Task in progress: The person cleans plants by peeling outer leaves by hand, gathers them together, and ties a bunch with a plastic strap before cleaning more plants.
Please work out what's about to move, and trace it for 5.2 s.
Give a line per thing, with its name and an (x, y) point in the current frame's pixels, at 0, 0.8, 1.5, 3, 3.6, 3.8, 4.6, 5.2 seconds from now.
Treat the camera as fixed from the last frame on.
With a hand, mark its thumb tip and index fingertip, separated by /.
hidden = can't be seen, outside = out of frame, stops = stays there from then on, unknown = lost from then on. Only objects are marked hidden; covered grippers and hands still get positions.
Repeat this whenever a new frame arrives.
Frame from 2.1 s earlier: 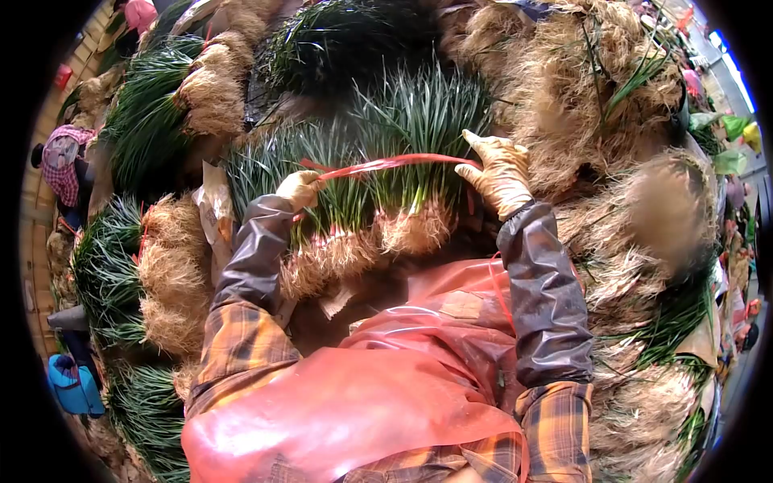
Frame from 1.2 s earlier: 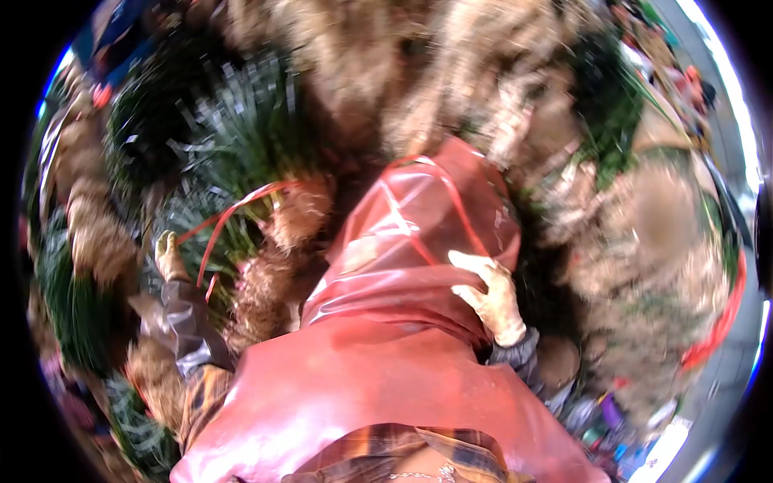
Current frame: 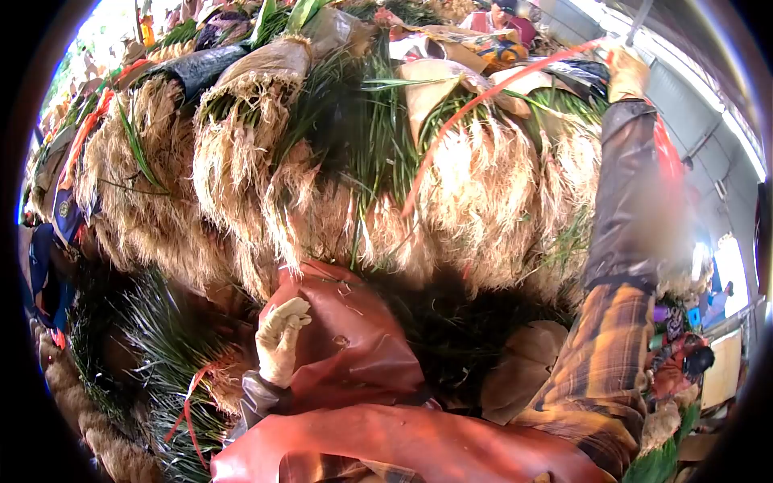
red plastic strap: (486, 95) (492, 103) (493, 120) stops
bunch of green plants with roots: hidden hidden (299, 189) (290, 275) (292, 269) (281, 267) (292, 280) (296, 279)
left hand: (294, 319)/(296, 303) (265, 316)/(267, 303) (299, 237)/(307, 239) (290, 322)/(332, 330) (322, 295)/(352, 287) (319, 279)/(337, 267) (322, 308)/(337, 312) (330, 318)/(332, 321)
right hand: (606, 50)/(603, 52) (558, 120)/(557, 123) (346, 280)/(346, 271) (309, 276)/(321, 271) (363, 253)/(377, 238) (353, 265)/(357, 265) (337, 315)/(326, 293) (348, 294)/(355, 300)

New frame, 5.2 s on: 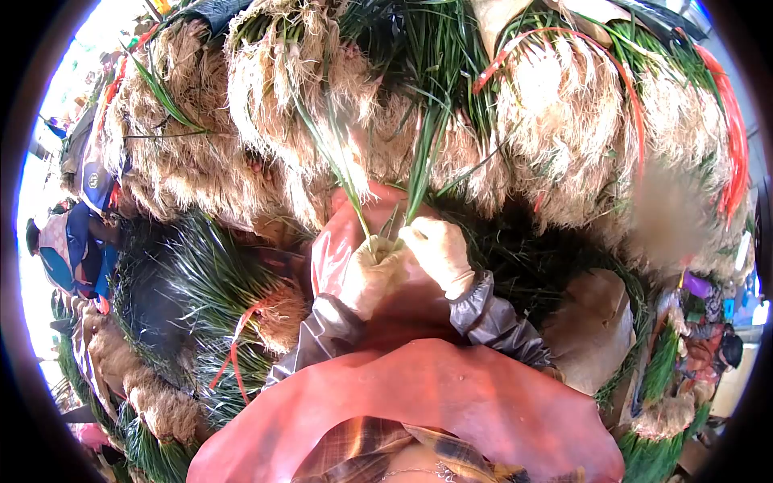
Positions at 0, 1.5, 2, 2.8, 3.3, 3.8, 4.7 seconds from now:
bunch of green plants with roots: (358, 208) (380, 200) (333, 202) (350, 198) (327, 208) (325, 200) (368, 213)
left hand: (396, 252)/(398, 255) (411, 238)/(424, 244) (374, 238)/(401, 218) (381, 225)/(399, 214) (364, 220)/(375, 203) (362, 210)/(375, 201) (393, 239)/(407, 253)
right hand: (417, 224)/(424, 230) (419, 208)/(422, 221) (434, 177)/(446, 177) (478, 241)/(480, 237) (426, 135)/(431, 134) (404, 155)/(402, 151) (450, 174)/(448, 182)

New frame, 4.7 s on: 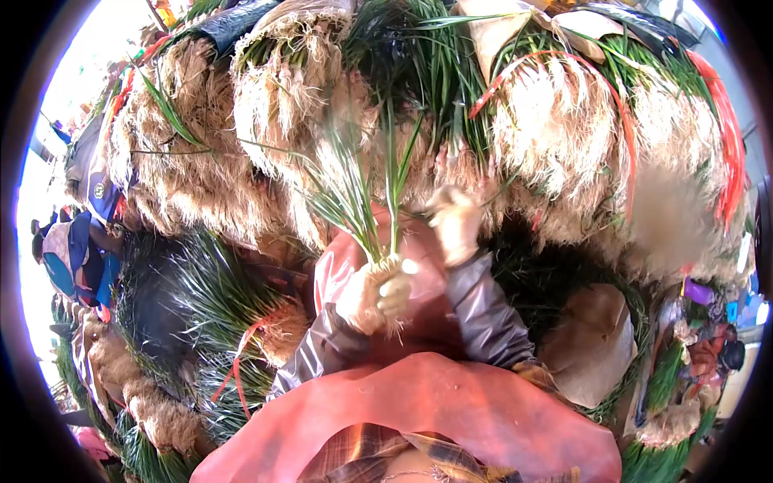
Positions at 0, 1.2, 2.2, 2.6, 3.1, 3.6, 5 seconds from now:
bunch of green plants with roots: (367, 233) (358, 222) (351, 225) (336, 224) (363, 221) (364, 234) (368, 222)
left hand: (391, 257)/(405, 271) (399, 246)/(410, 246) (384, 248)/(397, 237) (376, 245)/(389, 234) (396, 238)/(399, 223) (370, 245)/(393, 266) (398, 241)/(405, 244)
right hand: (447, 193)/(445, 201) (417, 206)/(416, 210) (433, 161)/(448, 151) (422, 164)/(431, 166) (398, 211)/(390, 212) (435, 214)/(413, 198) (433, 225)/(425, 226)

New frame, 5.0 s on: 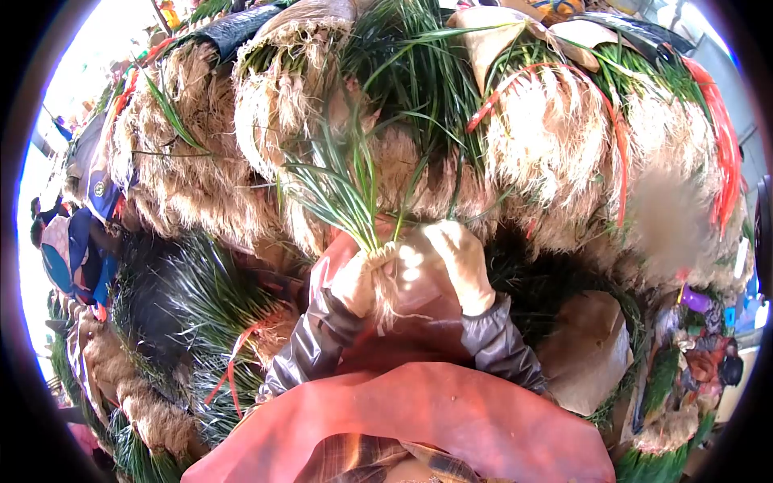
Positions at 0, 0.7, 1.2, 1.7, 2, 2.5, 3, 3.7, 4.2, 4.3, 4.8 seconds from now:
bunch of green plants with roots: (364, 229) (358, 236) (334, 250) (362, 232) (357, 243) (362, 248) (337, 235) (353, 234) (373, 226) (373, 227) (363, 236)
left hand: (392, 248)/(399, 252) (382, 255)/(395, 270) (352, 278)/(365, 231) (389, 249)/(395, 235) (387, 260)/(394, 261) (386, 269)/(394, 272) (371, 254)/(378, 248) (373, 256)/(388, 244) (391, 246)/(404, 240) (381, 250)/(399, 245) (395, 263)/(398, 249)
right hand: (427, 233)/(419, 234) (399, 231)/(395, 236) (427, 176)/(437, 178) (408, 225)/(402, 230) (432, 205)/(428, 210) (422, 227)/(427, 231) (421, 179)/(422, 184) (445, 183)/(457, 176) (421, 242)/(418, 242) (427, 225)/(416, 225) (429, 212)/(428, 220)

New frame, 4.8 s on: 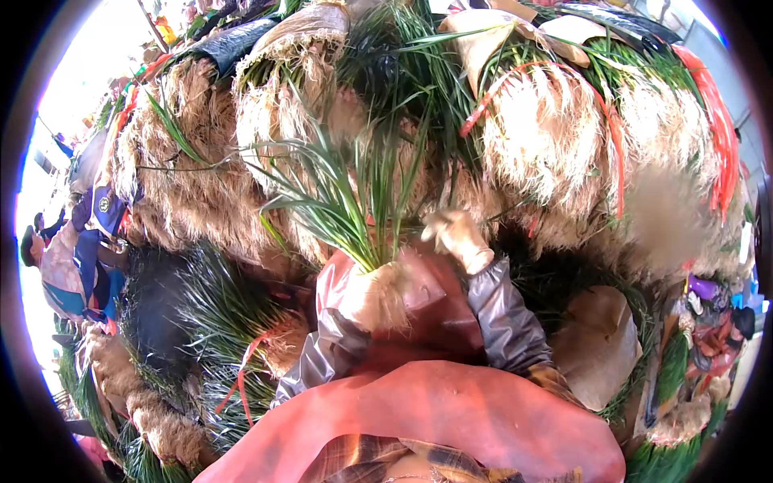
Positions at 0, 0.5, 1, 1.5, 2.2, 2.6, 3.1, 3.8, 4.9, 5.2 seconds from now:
bunch of green plants with roots: (366, 242) (362, 241) (336, 238) (351, 237) (345, 243) (350, 248) (381, 238) (370, 245) (373, 249) (364, 235)
left hand: (398, 266)/(400, 252) (369, 269)/(381, 260) (357, 261)/(369, 263) (376, 251)/(384, 242) (371, 265)/(384, 248) (376, 261)/(386, 244) (398, 254)/(407, 244) (393, 266)/(393, 256) (385, 275)/(379, 255) (364, 276)/(379, 245)
right hand: (430, 216)/(430, 223) (415, 223)/(420, 225) (446, 187)/(449, 191) (448, 201)/(459, 200) (479, 268)/(482, 260) (446, 189)/(451, 193) (424, 215)/(415, 226) (438, 235)/(445, 246) (460, 202)/(449, 207) (458, 300)/(457, 295)

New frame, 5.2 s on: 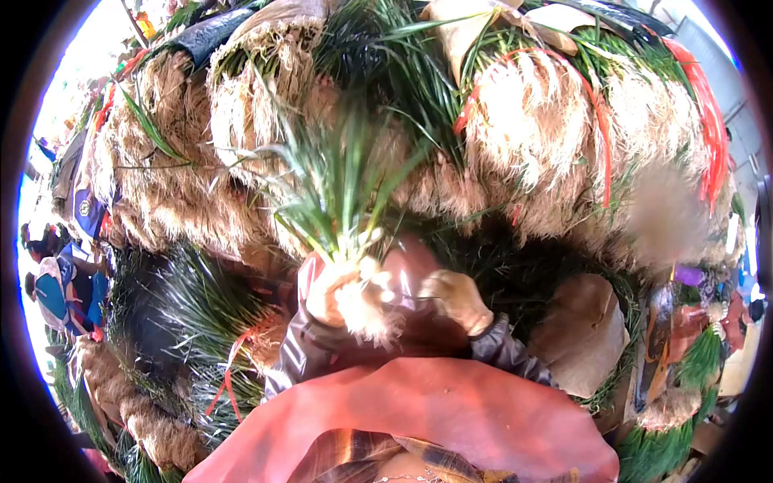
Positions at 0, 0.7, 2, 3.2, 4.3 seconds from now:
bunch of green plants with roots: (342, 234) (325, 232) (330, 248) (339, 239) (346, 244)
left hand: (343, 277)/(357, 243) (365, 255)/(374, 236) (353, 277)/(360, 273) (377, 265)/(376, 258) (359, 271)/(367, 261)
right hand: (441, 295)/(440, 290) (423, 200)/(417, 204) (412, 216)/(412, 218) (391, 221)/(385, 214) (382, 241)/(362, 228)

